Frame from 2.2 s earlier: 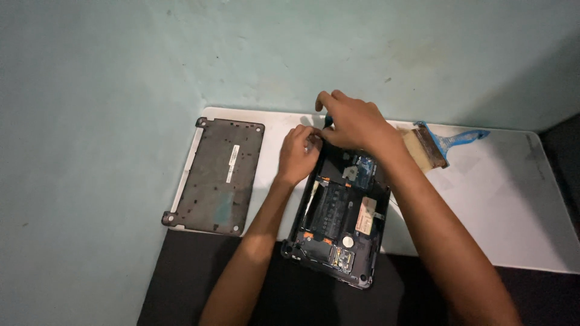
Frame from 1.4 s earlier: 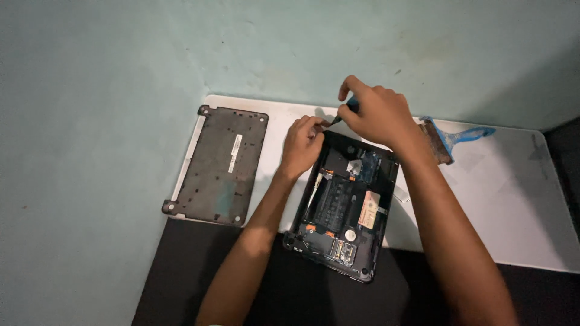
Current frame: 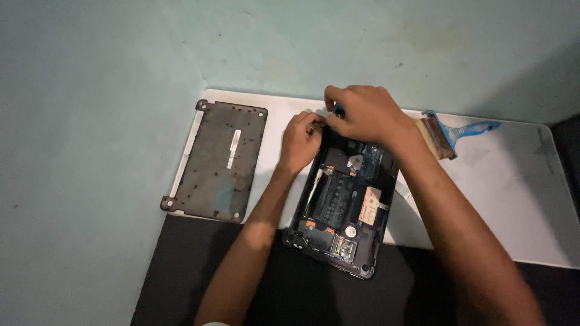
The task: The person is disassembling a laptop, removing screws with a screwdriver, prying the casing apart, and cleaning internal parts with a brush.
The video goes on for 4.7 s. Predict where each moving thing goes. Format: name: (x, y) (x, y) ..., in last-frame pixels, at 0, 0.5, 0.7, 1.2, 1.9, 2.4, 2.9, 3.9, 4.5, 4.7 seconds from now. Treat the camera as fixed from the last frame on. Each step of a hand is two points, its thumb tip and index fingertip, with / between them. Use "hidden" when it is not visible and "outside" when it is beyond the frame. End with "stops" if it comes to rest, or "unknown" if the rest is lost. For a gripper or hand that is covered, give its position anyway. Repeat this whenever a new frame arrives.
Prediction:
blue and black screwdriver: (338, 110) (331, 101) (335, 102) (334, 104) (341, 104) (340, 103) (340, 105) (334, 107) (336, 106) (346, 99)
left hand: (319, 129)/(324, 124) (325, 128)/(327, 121) (342, 131)/(340, 120) (342, 132)/(337, 121) (318, 123)/(325, 117) (319, 126)/(328, 124) stops
right hand: (328, 113)/(332, 109) (321, 102)/(334, 102) (330, 104)/(334, 97) (324, 109)/(331, 98) (332, 103)/(337, 99) (339, 103)/(337, 101) (337, 103)/(336, 101) (322, 102)/(334, 96) (326, 109)/(334, 99) (347, 103)/(345, 95)

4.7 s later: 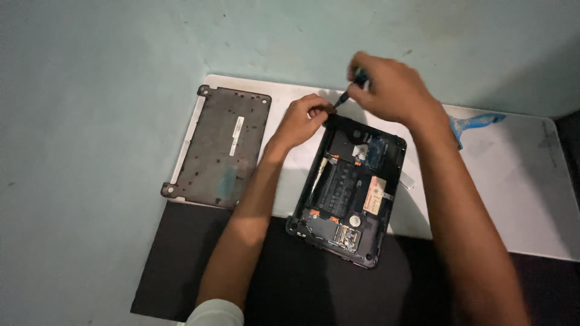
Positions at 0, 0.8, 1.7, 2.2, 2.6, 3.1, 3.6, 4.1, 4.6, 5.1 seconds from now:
blue and black screwdriver: (355, 86) (368, 101) (344, 100) (349, 100) (348, 100) (349, 99) (349, 99) (347, 100) (353, 101) (353, 99)
right hand: (356, 90)/(354, 81) (361, 104)/(366, 98) (344, 100)/(345, 102) (352, 103)/(352, 104) (351, 102)/(344, 99) (331, 103)/(347, 94) (349, 106)/(344, 91) (350, 100)/(348, 93) (353, 99)/(359, 99) (354, 103)/(356, 105)

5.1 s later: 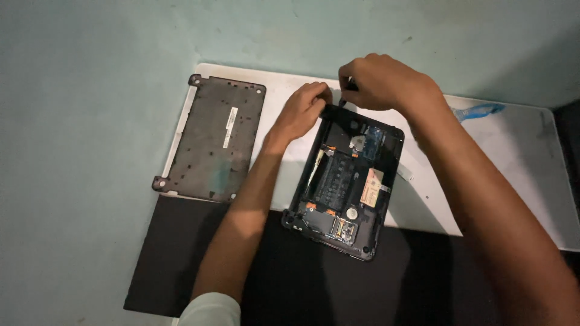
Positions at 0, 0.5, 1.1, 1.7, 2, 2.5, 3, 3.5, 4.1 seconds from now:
laptop with exposed internals: (345, 182) (345, 182) (346, 176) (379, 135) (385, 132) (390, 131) (389, 132) (384, 130) (370, 134)
blue and black screwdriver: (350, 89) (348, 88) (372, 82) (460, 52) (500, 56) (508, 64) (491, 56) (535, 55) hidden
left hand: (321, 102)/(323, 106) (321, 103)/(318, 105) (349, 132)/(325, 98) (383, 84)/(363, 40) (397, 87)/(376, 31) (403, 90)/(384, 30) (401, 89)/(382, 32) (384, 67)/(378, 18) (331, 65)/(324, 53)
right hand: (351, 93)/(352, 96) (341, 97)/(343, 84) (359, 94)/(363, 83) (425, 61)/(434, 60) (451, 64)/(461, 68) (464, 69)/(473, 73) (456, 69)/(451, 75) (514, 46)/(539, 34) (423, 72)/(387, 95)

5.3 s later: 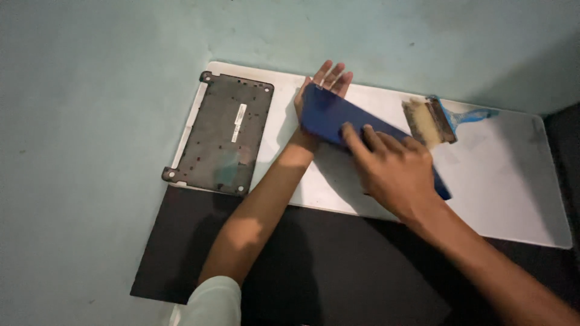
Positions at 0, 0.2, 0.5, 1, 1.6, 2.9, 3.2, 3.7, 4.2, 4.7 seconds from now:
laptop with exposed internals: (367, 131) (382, 113) (382, 101) (391, 120) (362, 130) (368, 100) (369, 101) (356, 102) (348, 103) (354, 101)
blue and black screwdriver: hidden (394, 189) (394, 189) (394, 189) (394, 189) (411, 16) (411, 51) (378, 67) (373, 65) (378, 62)
left hand: (310, 74)/(331, 60) (300, 76)/(319, 67) (320, 73)/(313, 89) (243, 102)/(248, 113) (352, 80)/(350, 84) (356, 61)/(352, 54) (358, 61)/(349, 62) (347, 63)/(340, 56) (339, 65)/(334, 57) (344, 65)/(340, 54)
right hand: (374, 155)/(348, 126) (380, 131)/(369, 110) (393, 123)/(398, 87) (416, 102)/(421, 87) (391, 115)/(389, 105) (401, 34)/(404, 34) (400, 61)/(403, 61) (365, 76)/(368, 66) (358, 76)/(359, 68) (368, 73)/(365, 74)

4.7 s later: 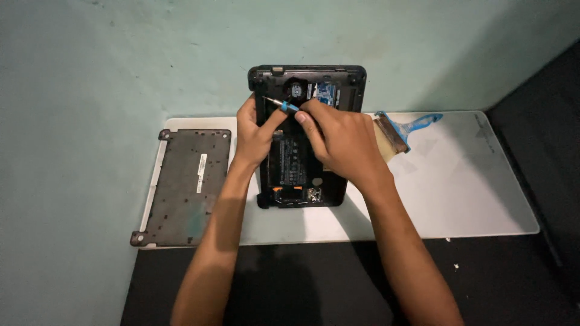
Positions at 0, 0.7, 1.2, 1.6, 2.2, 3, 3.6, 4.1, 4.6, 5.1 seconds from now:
laptop with exposed internals: (303, 138) (314, 135) (314, 133) (319, 133) (320, 135) (322, 136) (323, 130) (327, 129) (325, 127) (324, 123)
blue and black screwdriver: (299, 112) (315, 105) (340, 91) (349, 105) (343, 108) (360, 108) (418, 64) (402, 58) (399, 57) (397, 55)
left hand: (286, 109)/(280, 99) (296, 103)/(288, 99) (301, 104)/(299, 91) (309, 109)/(305, 92) (314, 112)/(310, 93) (326, 113)/(307, 94) (302, 106)/(301, 88) (293, 106)/(292, 91) (293, 106)/(290, 89) (301, 104)/(298, 85)
right hand: (301, 117)/(302, 116) (320, 110)/(323, 106) (351, 91)/(353, 98) (358, 101)/(361, 103) (354, 104)/(357, 103) (359, 101)/(366, 102) (428, 63)/(431, 65) (418, 64)/(415, 70) (413, 64)/(411, 70) (415, 62)/(409, 69)

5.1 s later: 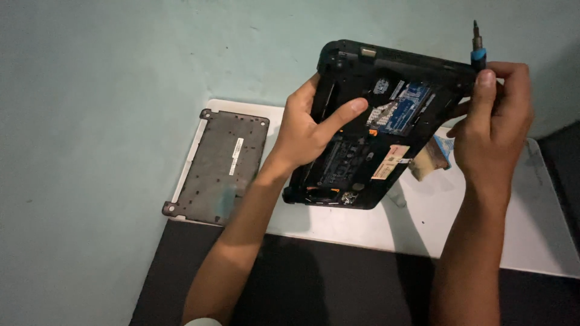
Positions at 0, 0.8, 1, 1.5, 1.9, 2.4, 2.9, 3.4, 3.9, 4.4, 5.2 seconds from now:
laptop with exposed internals: (375, 125) (367, 114) (348, 105) (350, 102) (346, 103) (345, 101) (345, 102) (348, 103) (342, 103) (338, 102) (337, 103)
blue and black screwdriver: (479, 65) (460, 69) (433, 73) (454, 69) (450, 70) (453, 68) (454, 69) (462, 70) (439, 72) (427, 77) (441, 72)
left hand: (359, 103)/(357, 82) (330, 81)/(327, 66) (287, 68)/(286, 52) (266, 66)/(268, 57) (263, 67)/(263, 52) (259, 68)/(259, 55) (258, 69)/(260, 55) (260, 64)/(263, 54) (262, 61)/(257, 48) (265, 62)/(255, 48) (256, 68)/(253, 57)
right hand: (488, 75)/(478, 82) (462, 82)/(463, 78) (440, 85)/(437, 80) (460, 76)/(454, 88) (454, 78)/(451, 88) (457, 77)/(453, 87) (457, 77)/(453, 86) (468, 79)/(464, 86) (443, 80)/(442, 91) (432, 83)/(431, 93) (443, 80)/(441, 89)

